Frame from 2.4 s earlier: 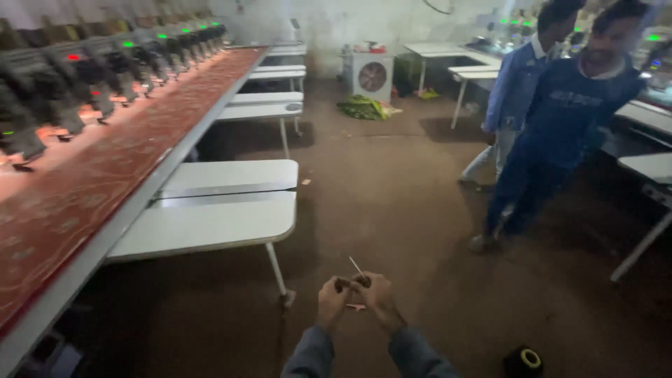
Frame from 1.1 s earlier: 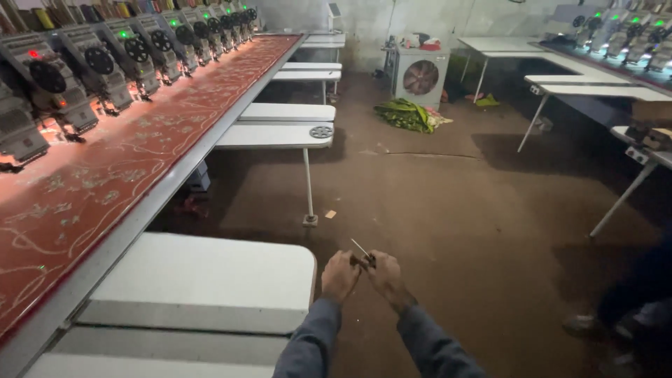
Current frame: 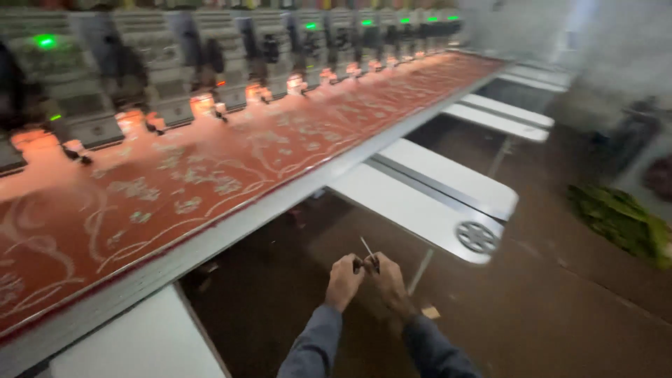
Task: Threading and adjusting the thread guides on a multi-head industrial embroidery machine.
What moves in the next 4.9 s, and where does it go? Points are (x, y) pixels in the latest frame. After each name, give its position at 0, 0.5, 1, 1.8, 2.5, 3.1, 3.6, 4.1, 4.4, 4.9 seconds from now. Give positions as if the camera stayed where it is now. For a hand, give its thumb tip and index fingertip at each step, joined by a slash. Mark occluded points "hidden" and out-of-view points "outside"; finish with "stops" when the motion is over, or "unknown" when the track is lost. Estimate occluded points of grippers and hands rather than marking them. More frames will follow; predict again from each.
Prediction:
small thin screwdriver: (370, 252) (293, 201) (259, 178) (232, 136) (223, 127) (220, 105) (218, 103) (223, 96) (220, 100) (223, 123)
small white packet: hidden hidden hidden hidden (217, 116) (213, 112) (212, 110) (210, 111) (220, 135) hidden
left hand: (361, 267)/(362, 264) (290, 215)/(288, 213) (258, 183)/(255, 182) (227, 134)/(228, 134) (222, 115)/(222, 117) (214, 110)/(214, 111) (215, 108)/(213, 110) (211, 109)/(213, 113) (215, 124)/(214, 130) (212, 152)/(205, 144)
right hand: (365, 258)/(365, 261) (291, 209)/(292, 209) (255, 184)/(256, 186) (230, 140)/(229, 141) (221, 131)/(220, 133) (217, 108)/(217, 112) (216, 106)/(217, 111) (219, 99)/(219, 101) (217, 103)/(218, 106) (217, 126)/(218, 128)

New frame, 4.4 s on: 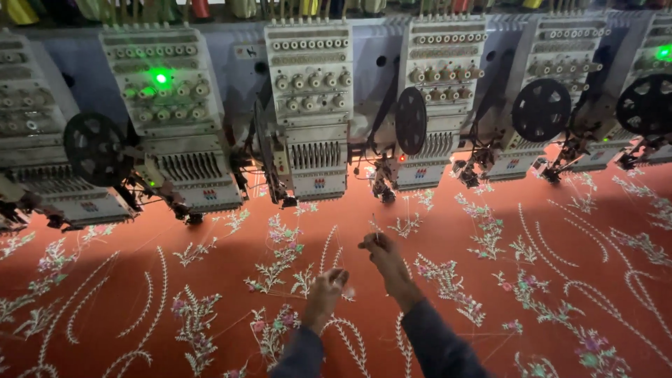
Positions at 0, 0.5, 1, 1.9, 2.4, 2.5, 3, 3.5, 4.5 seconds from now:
small thin screwdriver: (376, 233) (370, 248) (361, 230) (360, 216) (361, 216) (360, 216) (352, 209) stops
left hand: (348, 272)/(345, 271) (338, 277)/(335, 258) (333, 236)/(338, 222) (329, 216)/(332, 210) (345, 223)/(344, 224) (344, 224)/(343, 225) (338, 222)/(336, 223) stops
right hand: (366, 240)/(366, 244) (359, 252)/(359, 254) (349, 231)/(352, 230) (348, 220)/(351, 218) (349, 220)/(351, 218) (349, 219)/(352, 217) (352, 214)/(351, 208) stops

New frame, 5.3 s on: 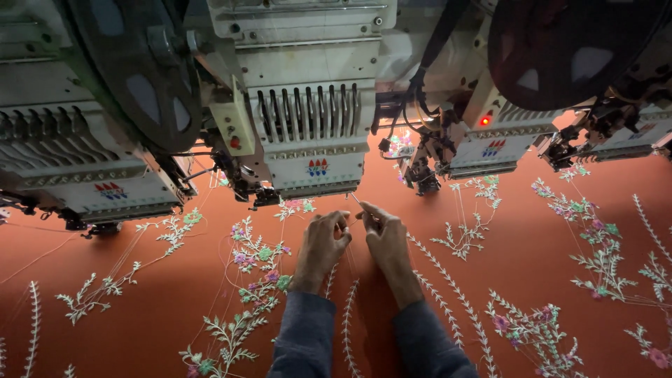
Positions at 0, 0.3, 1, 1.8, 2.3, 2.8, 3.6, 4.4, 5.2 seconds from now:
small thin screwdriver: (363, 207) (362, 206) (359, 271) hidden hidden hidden hidden hidden hidden
left hand: (347, 231)/(346, 232) (346, 230)/(344, 231) (337, 213)/(341, 217) (335, 219)/(340, 212) (338, 220)/(341, 209) (342, 212)/(343, 202) (341, 213)/(342, 202) (339, 208)/(339, 204) (336, 211)/(342, 200)
right hand: (362, 217)/(358, 204) (365, 219)/(360, 202) (358, 241)/(362, 253) (359, 217)/(359, 208) (355, 198)/(354, 193) (358, 200)/(352, 193) (353, 197)/(352, 191) (355, 191)/(355, 184) (351, 194)/(353, 186)

